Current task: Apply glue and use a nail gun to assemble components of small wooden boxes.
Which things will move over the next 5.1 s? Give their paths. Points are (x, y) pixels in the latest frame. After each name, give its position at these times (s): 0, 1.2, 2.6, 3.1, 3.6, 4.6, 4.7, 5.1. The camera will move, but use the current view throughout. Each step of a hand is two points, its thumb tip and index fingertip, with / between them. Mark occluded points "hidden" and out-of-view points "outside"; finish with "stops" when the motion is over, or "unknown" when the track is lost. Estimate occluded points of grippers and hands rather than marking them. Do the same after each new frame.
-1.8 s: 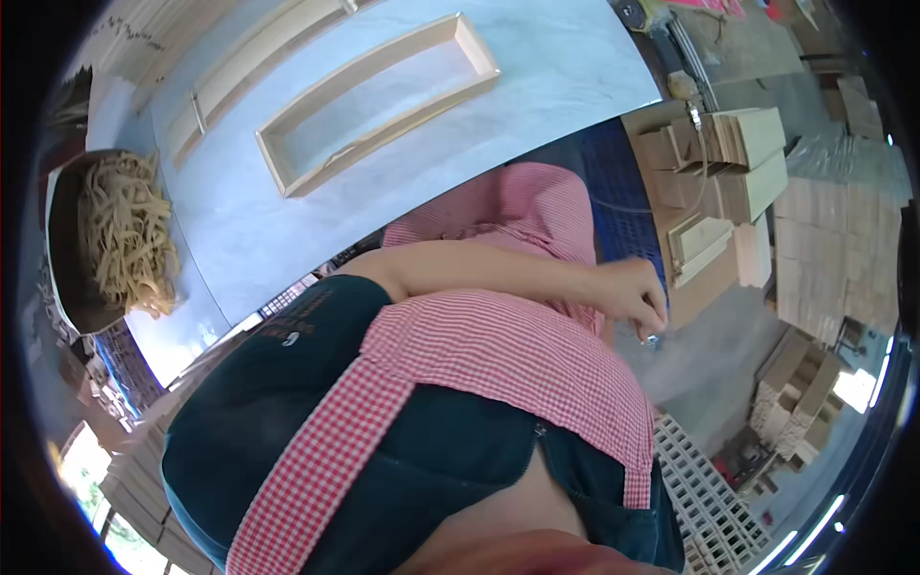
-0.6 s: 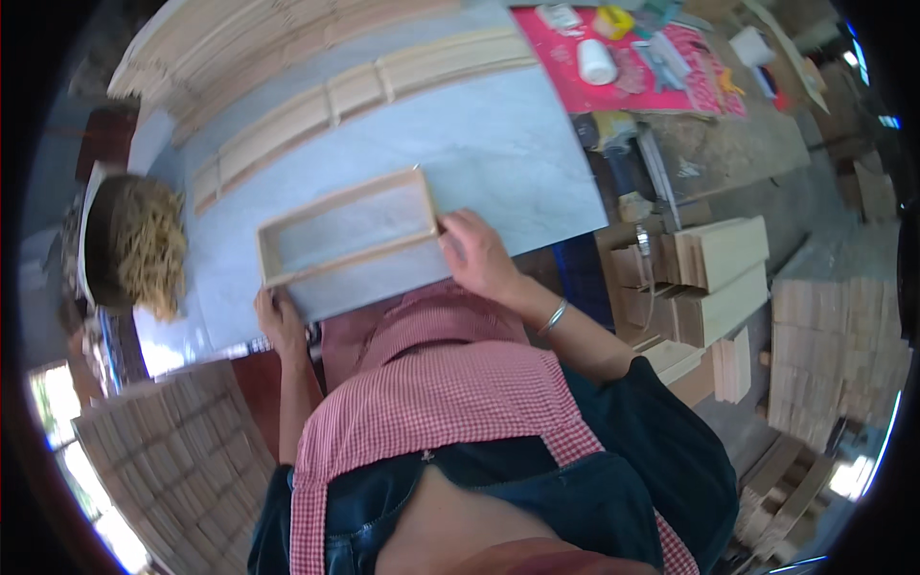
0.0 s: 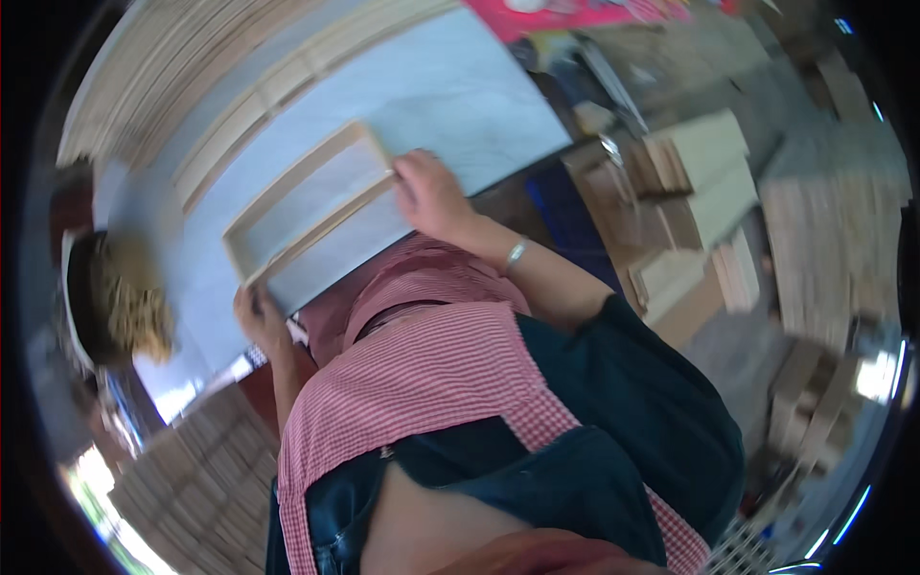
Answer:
rectangular wooden box frame: (309, 201) (269, 197) stops
white glue bottle with red nozzle: (526, 3) outside (231, 223) (218, 204) (276, 158) (394, 94) (396, 96) (430, 142)
left hand: (261, 293)/(253, 283) (262, 313)/(241, 305) (248, 263)/(230, 256) stops
right hand: (401, 188)/(397, 178) outside (243, 234)/(228, 187) (226, 215)/(213, 171) (277, 171)/(275, 123) (389, 110)/(412, 64) (390, 112)/(413, 66) (419, 159)/(444, 109)

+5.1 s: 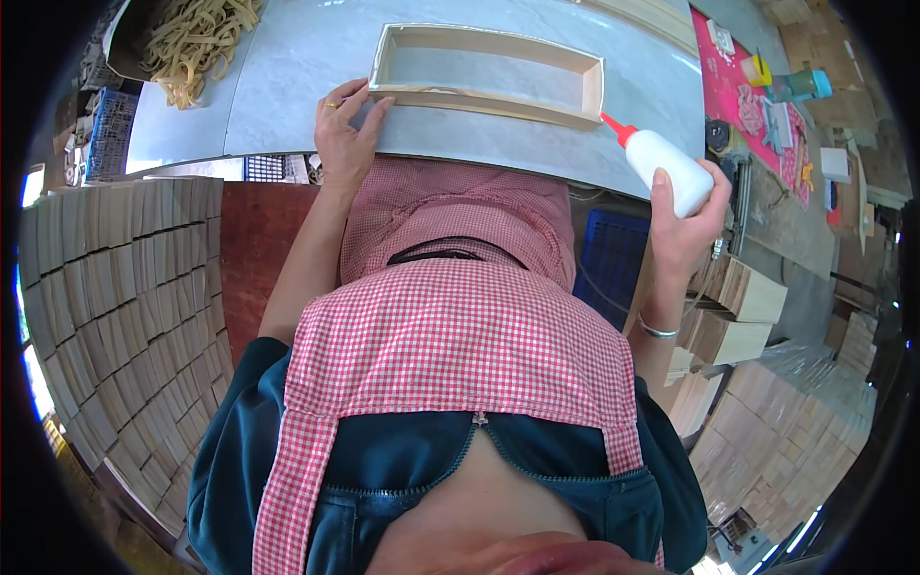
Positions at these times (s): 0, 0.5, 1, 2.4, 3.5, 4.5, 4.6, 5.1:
white glue bottle with red nozzle: (666, 168) (474, 111) (513, 117) (674, 167) (727, 73) stops
left hand: (389, 102)/(377, 84) (396, 101)/(384, 83) (394, 101)/(383, 82) (383, 105)/(373, 88) (346, 102)/(335, 92) (359, 92)/(335, 82) (345, 93)/(320, 82) (347, 88)/(328, 77)
right hand: (660, 174)/(700, 162) (472, 125)/(512, 89) (502, 129)/(549, 94) (683, 170)/(710, 171) (754, 275)/(749, 299) (677, 387)/(671, 402) (652, 357)/(646, 373) (639, 342)/(628, 359)

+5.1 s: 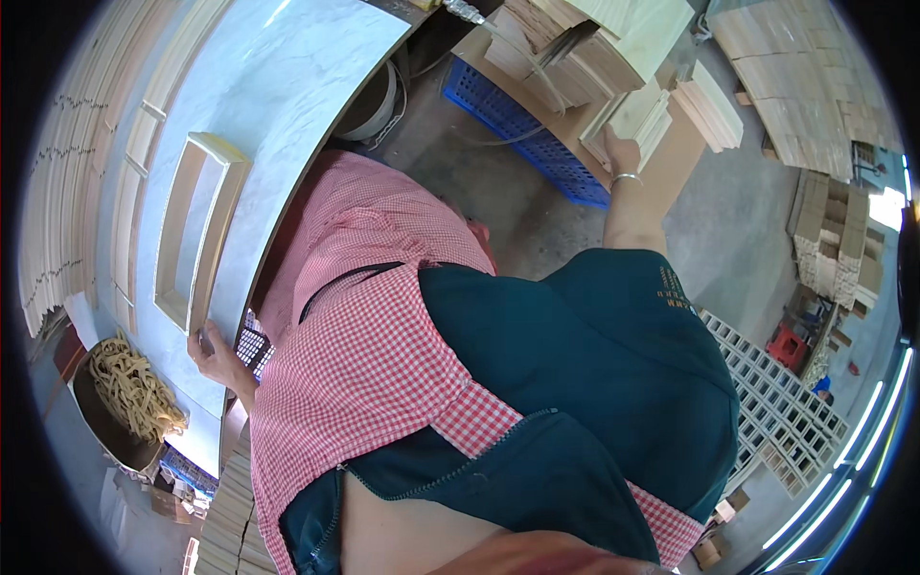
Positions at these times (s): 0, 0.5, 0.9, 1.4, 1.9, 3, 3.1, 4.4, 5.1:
wide thin wooden panel: (637, 118) outside (177, 247) (181, 221) (178, 247) (188, 246) stops
left hand: (206, 324)/(199, 327) (214, 313)/(196, 315) (206, 325)/(196, 326) (202, 321)/(193, 323) (199, 317)/(194, 319) (202, 325)/(196, 327) (202, 325)/(195, 328) (203, 350)/(207, 351) (206, 368)/(216, 368)
right hand: (602, 122)/(618, 141) (537, 11)/outside (212, 159)/(154, 169) (207, 132)/(153, 145) (231, 142)/(173, 151) (254, 142)/(249, 135) (253, 140)/(251, 136) (248, 157)/(254, 145) (617, 151)/(626, 163)

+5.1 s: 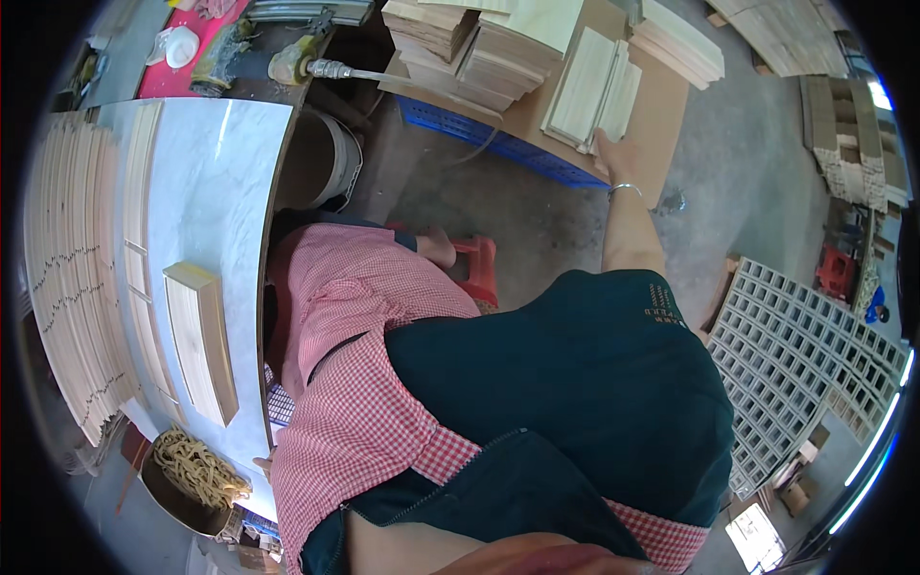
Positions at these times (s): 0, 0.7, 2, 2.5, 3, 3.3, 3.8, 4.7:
bunch of narrow wooden strips: (620, 98) (632, 107) outside outside outside outside stops
single narrow wooden strip: hidden hidden hidden hidden (91, 131) (166, 403) (171, 351) (174, 352)
left hand: (253, 441)/(264, 437) (249, 422)/(268, 421) (321, 474)/(343, 462) (304, 476)/(323, 463) (251, 463)/(235, 474) (198, 414)/(183, 407) (190, 384)/(188, 379) (192, 385)/(190, 379)
right hand: (600, 132)/(615, 141) (614, 148)/(625, 158) outside outside (161, 63)/(160, 61) (151, 326)/(144, 333) (164, 251)/(161, 250) (168, 249)/(166, 249)

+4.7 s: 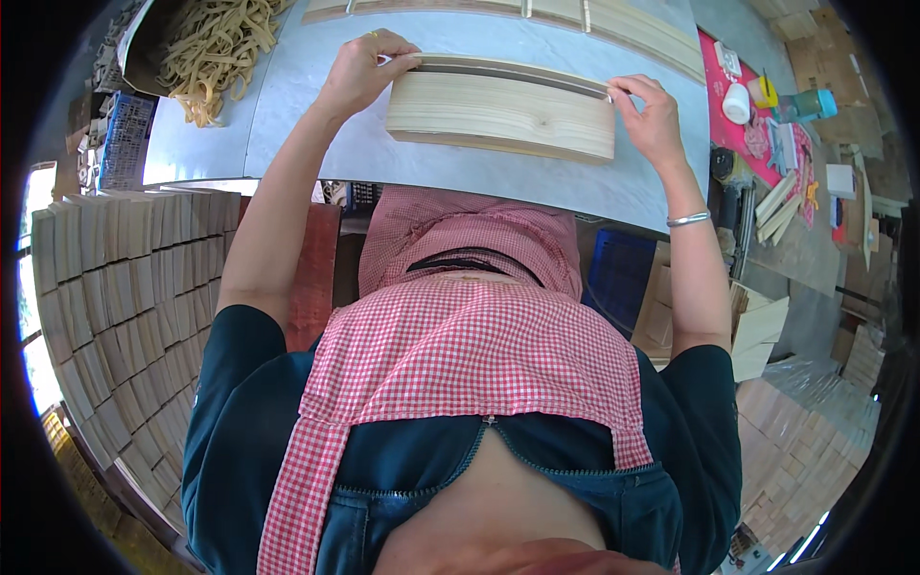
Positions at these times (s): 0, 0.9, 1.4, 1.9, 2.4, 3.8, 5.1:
left hand: (413, 57)/(414, 50) (405, 60)/(403, 62) (393, 75)/(393, 71) (397, 82)/(397, 74) (416, 82)/(389, 53) (554, 155)/(588, 94) (553, 157)/(582, 91)
right hand: (616, 90)/(612, 84) (614, 96)/(614, 93) (621, 117)/(620, 111) (616, 120)/(616, 113) (613, 120)/(613, 113) (603, 129)/(611, 114) (606, 157)/(617, 139)

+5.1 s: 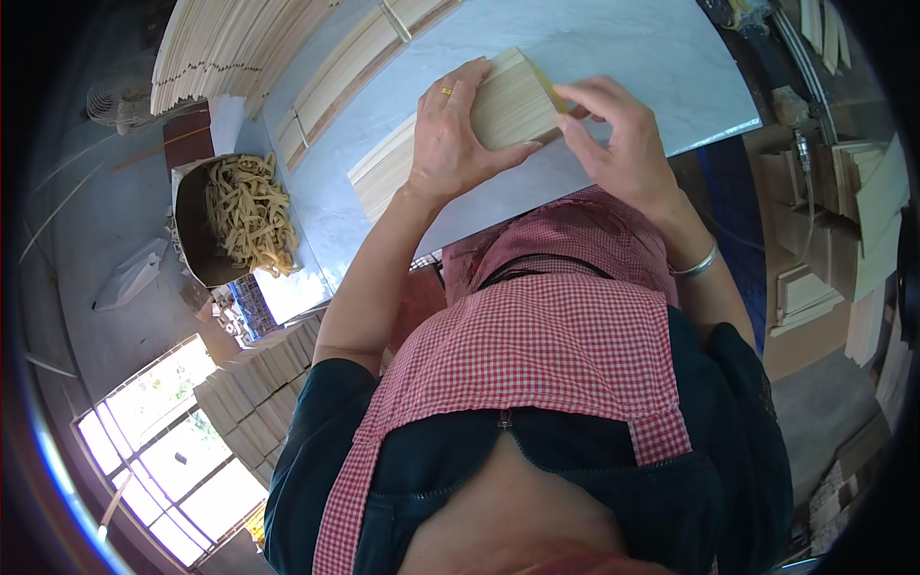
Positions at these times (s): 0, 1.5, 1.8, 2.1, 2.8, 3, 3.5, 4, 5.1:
yellow pneumatic nail gun: (769, 43) (769, 43) (769, 43) (769, 43) (769, 43) (769, 43) (769, 43) (769, 43) (766, 23)
left hand: (529, 147)/(494, 70) (361, 186)/(355, 189) (362, 187)/(356, 188) (360, 187)/(356, 188) (516, 165)/(484, 115) (533, 149)/(500, 110) (530, 139)/(495, 113) (532, 139)/(500, 110) (556, 118)/(523, 84)
right hand: (563, 119)/(557, 93) (530, 82)/(533, 70) (531, 82)/(533, 69) (530, 81)/(533, 68) (529, 80)/(530, 59) (526, 82)/(523, 58) (538, 82)/(537, 61) (543, 91)/(541, 80) (758, 61)/(777, 65)

